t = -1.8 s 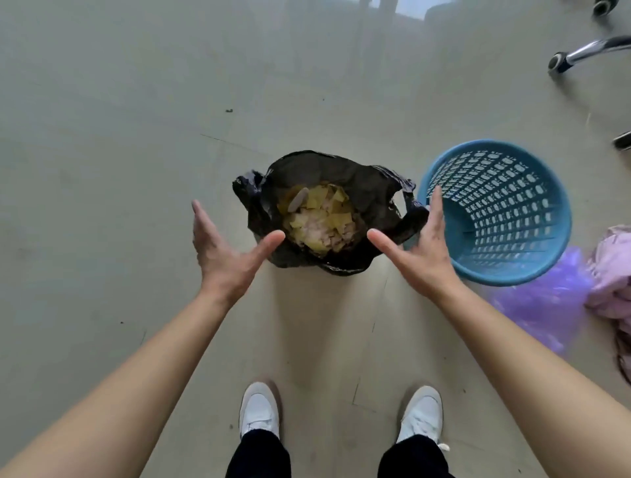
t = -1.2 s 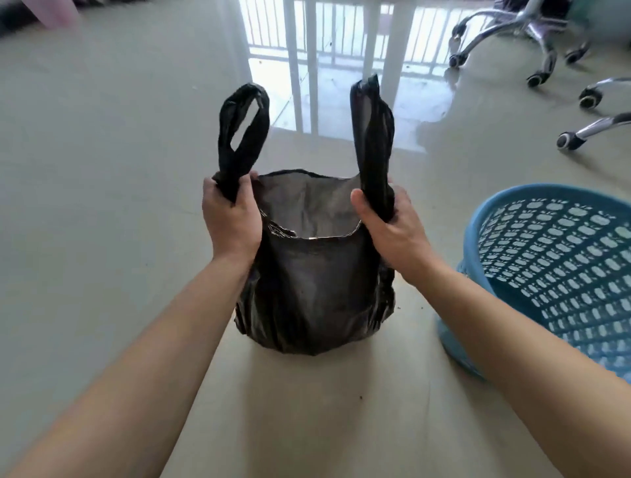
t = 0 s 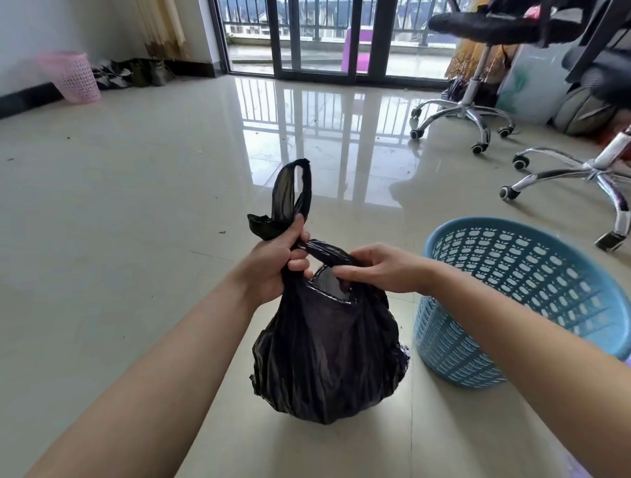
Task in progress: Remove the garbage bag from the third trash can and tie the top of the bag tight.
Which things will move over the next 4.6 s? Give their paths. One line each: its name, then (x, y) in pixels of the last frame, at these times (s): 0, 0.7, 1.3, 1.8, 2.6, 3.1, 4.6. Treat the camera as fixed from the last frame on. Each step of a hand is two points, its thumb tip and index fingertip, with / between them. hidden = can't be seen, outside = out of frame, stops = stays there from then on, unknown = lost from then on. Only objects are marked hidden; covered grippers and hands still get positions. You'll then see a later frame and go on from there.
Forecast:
black garbage bag: (328, 345) (313, 325) (298, 328) (344, 311) (321, 311) (320, 316) (329, 295)
left hand: (307, 214)/(308, 241) (306, 218)/(329, 236) (319, 238)/(330, 241) (283, 215)/(291, 215) (278, 223)/(278, 224) (221, 248)/(240, 262) (254, 246)/(255, 249)
right hand: (329, 269)/(343, 283) (365, 196)/(358, 197) (329, 275)/(321, 249) (337, 266)/(330, 265) (332, 236)/(332, 256) (400, 250)/(406, 267) (380, 217)/(365, 225)

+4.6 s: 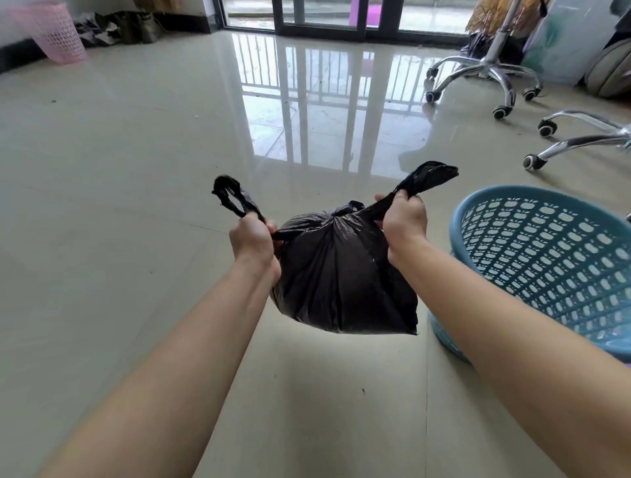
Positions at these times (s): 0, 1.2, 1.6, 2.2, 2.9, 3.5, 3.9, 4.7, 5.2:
black garbage bag: (342, 274) (338, 333) (338, 328) (340, 322) (328, 316) (349, 327) (309, 277) (338, 333) (332, 327)
left hand: (259, 219)/(260, 223) (317, 244)/(326, 261) (336, 273)/(337, 273) (331, 235)/(346, 245) (301, 219)/(328, 238) (316, 238)/(333, 246) (317, 253)/(285, 241) (308, 257)/(302, 250) (324, 255)/(326, 244)
right hand: (401, 187)/(384, 196) (334, 273)/(335, 271) (334, 270)/(336, 282) (362, 196)/(354, 203) (389, 172)/(381, 184) (399, 179)/(389, 187) (347, 245)/(350, 255) (342, 280)/(336, 275) (344, 299)/(329, 285)

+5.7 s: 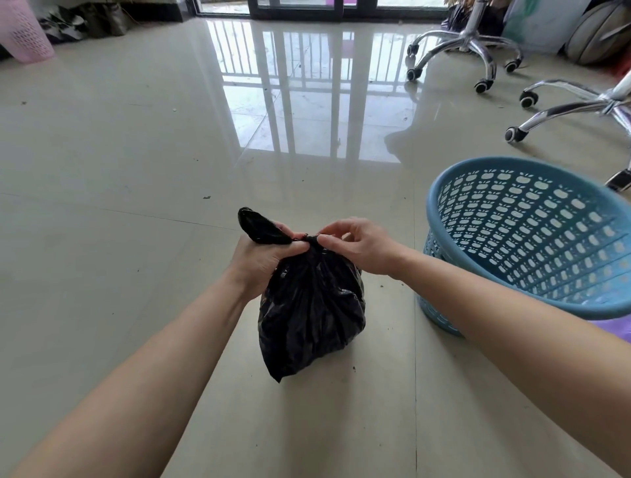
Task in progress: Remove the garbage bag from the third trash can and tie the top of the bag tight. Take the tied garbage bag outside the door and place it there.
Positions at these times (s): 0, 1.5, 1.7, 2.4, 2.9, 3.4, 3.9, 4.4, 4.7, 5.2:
black garbage bag: (311, 304) (307, 161) outside hidden hidden hidden hidden hidden hidden hidden
left hand: (307, 248)/(293, 239) (263, 122)/(271, 123) outside unknown
right hand: (319, 236)/(315, 240) (358, 135)/(349, 131) outside unknown

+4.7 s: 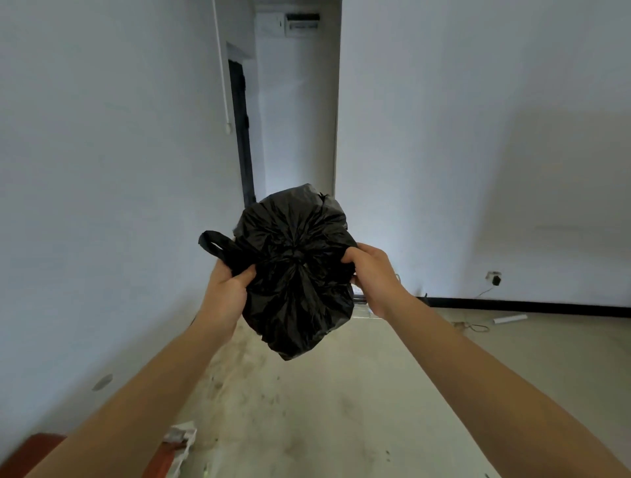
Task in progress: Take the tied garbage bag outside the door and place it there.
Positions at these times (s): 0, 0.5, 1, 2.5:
black garbage bag: (295, 270) (300, 198) (266, 173) (238, 208)
left hand: (256, 263)/(256, 239) (281, 194)/(280, 184) (254, 171)/(252, 164) (229, 211)/(230, 213)
right hand: (344, 262)/(336, 261) (323, 195)/(318, 193) (282, 172)/(278, 171) (246, 206)/(243, 206)

